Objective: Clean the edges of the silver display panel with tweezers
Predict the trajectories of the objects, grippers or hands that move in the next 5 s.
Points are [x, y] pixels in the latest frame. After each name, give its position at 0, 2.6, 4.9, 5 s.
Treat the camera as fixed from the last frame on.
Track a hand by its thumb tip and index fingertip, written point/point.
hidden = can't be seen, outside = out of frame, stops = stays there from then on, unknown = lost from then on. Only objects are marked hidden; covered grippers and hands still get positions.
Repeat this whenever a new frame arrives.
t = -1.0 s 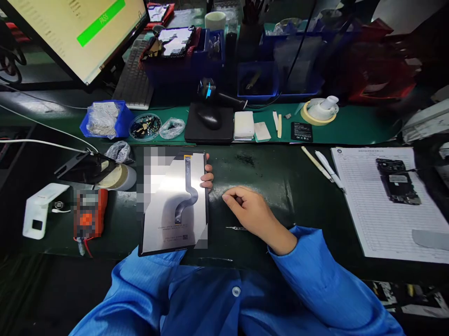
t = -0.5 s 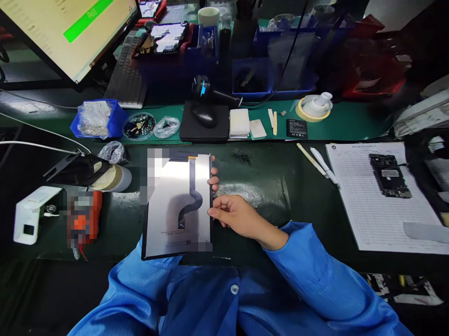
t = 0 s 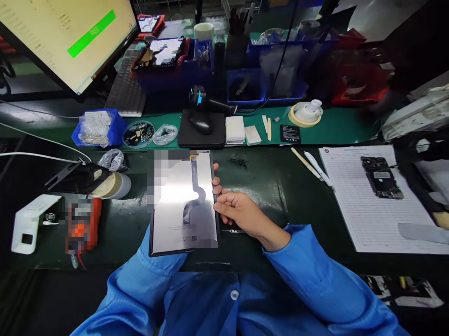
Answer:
silver display panel with flex cable: [183, 203] [175, 200] stops
left hand: [199, 173]/[216, 167] [192, 166]/[208, 163] [183, 163]/[201, 162] [181, 163]/[201, 162]
right hand: [212, 205]/[220, 213] [211, 206]/[209, 205] [217, 224]/[221, 234] [217, 223]/[220, 234]

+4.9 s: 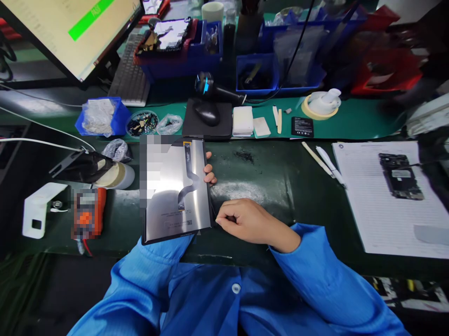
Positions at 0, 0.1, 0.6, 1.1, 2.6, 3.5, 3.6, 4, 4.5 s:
right hand: [220, 218]/[224, 228] [220, 217]/[223, 228] [221, 199]/[220, 205] [215, 203]/[214, 200] [222, 233]/[225, 239] [218, 202]/[213, 195] [212, 209]/[209, 205] [217, 206]/[217, 212] [209, 214]/[209, 215]

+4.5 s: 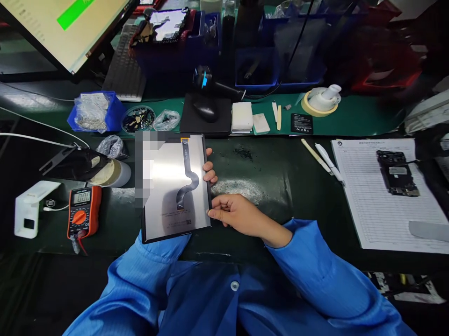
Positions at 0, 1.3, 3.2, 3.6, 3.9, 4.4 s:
right hand: [208, 212]/[208, 212] [216, 212]/[211, 215] [240, 280]/[235, 285] [238, 271]/[235, 273] [225, 190]/[222, 190] [211, 213]/[212, 218]

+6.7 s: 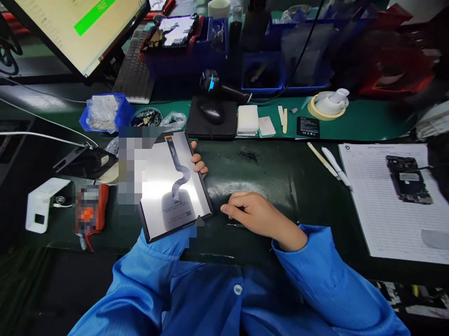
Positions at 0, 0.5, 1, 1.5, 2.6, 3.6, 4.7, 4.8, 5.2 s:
silver display panel with flex cable: [169, 185] [172, 186] [179, 186] [167, 187] [165, 188] [158, 189] stops
left hand: [173, 149]/[192, 142] [168, 147]/[191, 141] [197, 155]/[213, 168] [186, 151]/[193, 173] [184, 150]/[191, 174] [178, 151]/[188, 175] stops
right hand: [222, 206]/[233, 219] [212, 216]/[210, 205] [233, 189]/[232, 193] [233, 191]/[229, 180] [232, 192]/[228, 196] [235, 188]/[229, 180] [230, 194]/[223, 199] [229, 194]/[223, 200] [227, 200]/[221, 204]

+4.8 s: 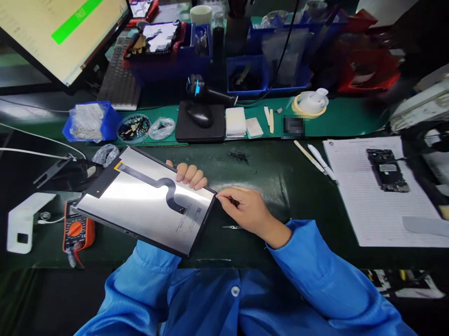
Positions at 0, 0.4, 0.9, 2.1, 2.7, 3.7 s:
silver display panel with flex cable: [147, 200] [150, 200] [149, 200] [170, 207] [168, 210] [161, 208]
left hand: [164, 161]/[180, 180] [165, 160]/[178, 181] [165, 158]/[177, 180] [183, 163]/[204, 181] [174, 163]/[197, 178] [171, 161]/[192, 177]
right hand: [222, 197]/[216, 203] [219, 203]/[214, 208] [218, 218]/[215, 222] [226, 185]/[228, 192] [230, 185]/[225, 187] [231, 189]/[226, 189]

